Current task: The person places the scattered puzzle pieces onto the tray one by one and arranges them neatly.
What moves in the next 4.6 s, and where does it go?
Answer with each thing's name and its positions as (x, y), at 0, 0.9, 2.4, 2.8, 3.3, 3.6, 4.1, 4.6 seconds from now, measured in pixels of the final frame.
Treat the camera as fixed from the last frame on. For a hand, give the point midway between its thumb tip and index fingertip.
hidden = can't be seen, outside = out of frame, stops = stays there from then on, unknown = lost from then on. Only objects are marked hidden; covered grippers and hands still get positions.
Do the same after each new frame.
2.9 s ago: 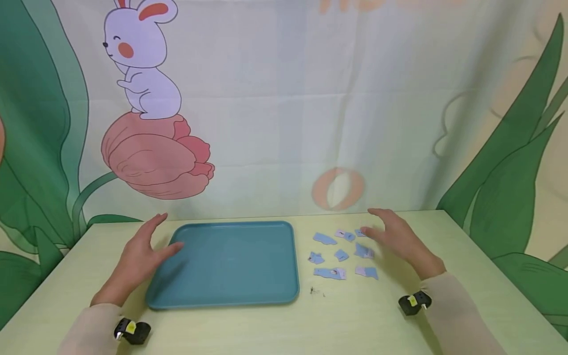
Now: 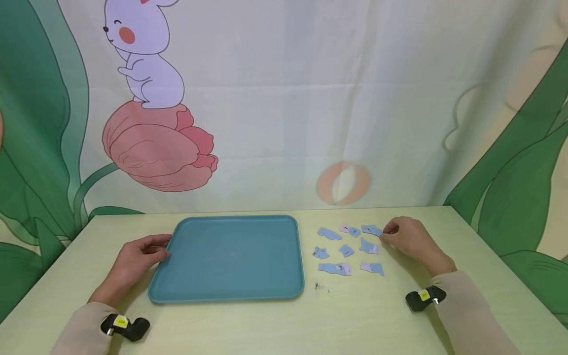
jagged blue puzzle piece with dark mark: (372, 231) (374, 232) (371, 231) (356, 224) (307, 214) (283, 211) (248, 205) (219, 209)
right hand: (375, 232) (374, 233) (371, 229) (356, 223) (310, 215) (288, 212) (255, 207) (231, 209)

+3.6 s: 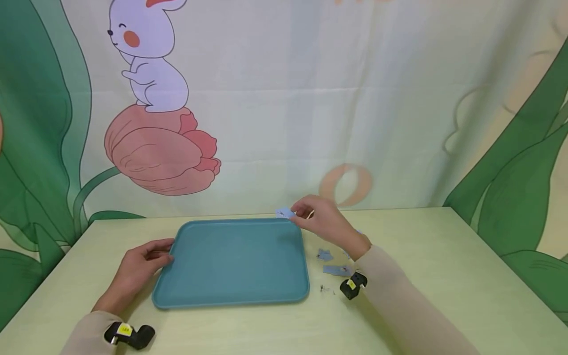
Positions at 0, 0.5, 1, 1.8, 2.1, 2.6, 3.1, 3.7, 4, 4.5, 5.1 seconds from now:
jagged blue puzzle piece with dark mark: (287, 213) (251, 208) (223, 212) (207, 231) (202, 233) stops
right hand: (291, 214) (258, 209) (234, 212) (219, 226) (214, 228) (210, 228) (207, 227) (220, 221) (240, 213) (279, 207) (315, 207)

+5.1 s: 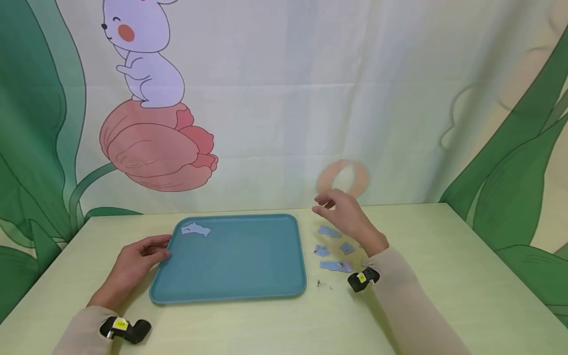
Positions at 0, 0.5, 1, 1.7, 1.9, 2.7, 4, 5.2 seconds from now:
half pink, half blue puzzle piece: (350, 228) (350, 228) (350, 228) (347, 227) (347, 227) (349, 225) (310, 220) (238, 217)
right hand: (312, 204) (333, 206) (342, 217) (346, 223) (345, 223) (347, 222) (309, 219) (245, 215)

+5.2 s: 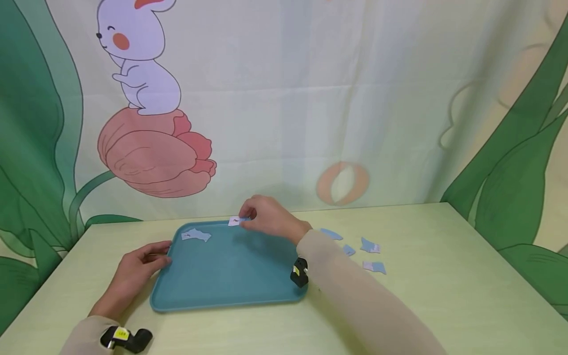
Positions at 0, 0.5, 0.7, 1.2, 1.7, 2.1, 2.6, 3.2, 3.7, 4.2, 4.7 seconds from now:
half pink, half blue puzzle piece: (238, 221) (233, 226) (231, 228) (224, 231) stops
right hand: (245, 219) (238, 222) (237, 223) (231, 226) (230, 227) (231, 225) (251, 217) (293, 212) (315, 214) (325, 221) (326, 229)

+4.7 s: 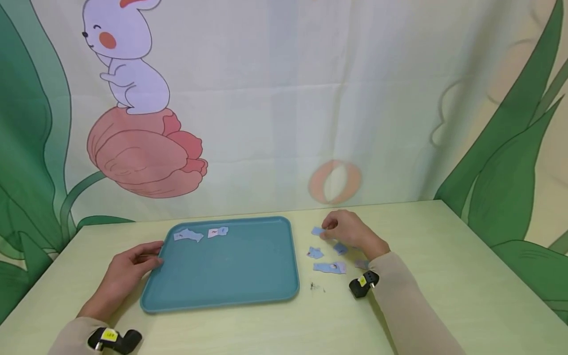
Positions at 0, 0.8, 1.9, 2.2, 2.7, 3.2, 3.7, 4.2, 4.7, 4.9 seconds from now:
long plain blue puzzle piece: (320, 232) (321, 231) (316, 221) (311, 220) (288, 221) (263, 220) (248, 225) (242, 231) stops
right hand: (319, 228) (321, 228) (315, 218) (310, 218) (289, 220) (266, 216) (252, 220) (247, 225) stops

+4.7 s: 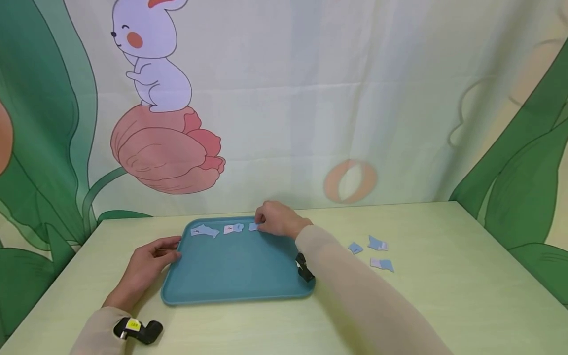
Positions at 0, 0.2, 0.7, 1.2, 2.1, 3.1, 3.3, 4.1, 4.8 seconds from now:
pointed blue puzzle piece with pink edge: (378, 244) (378, 244) (378, 244) (378, 244) (378, 244) (373, 240) (372, 239) (369, 233) (358, 226)
right hand: (259, 222) (259, 222) (274, 214) (313, 212) (351, 220) (369, 238) (367, 237) (365, 231) (352, 224)

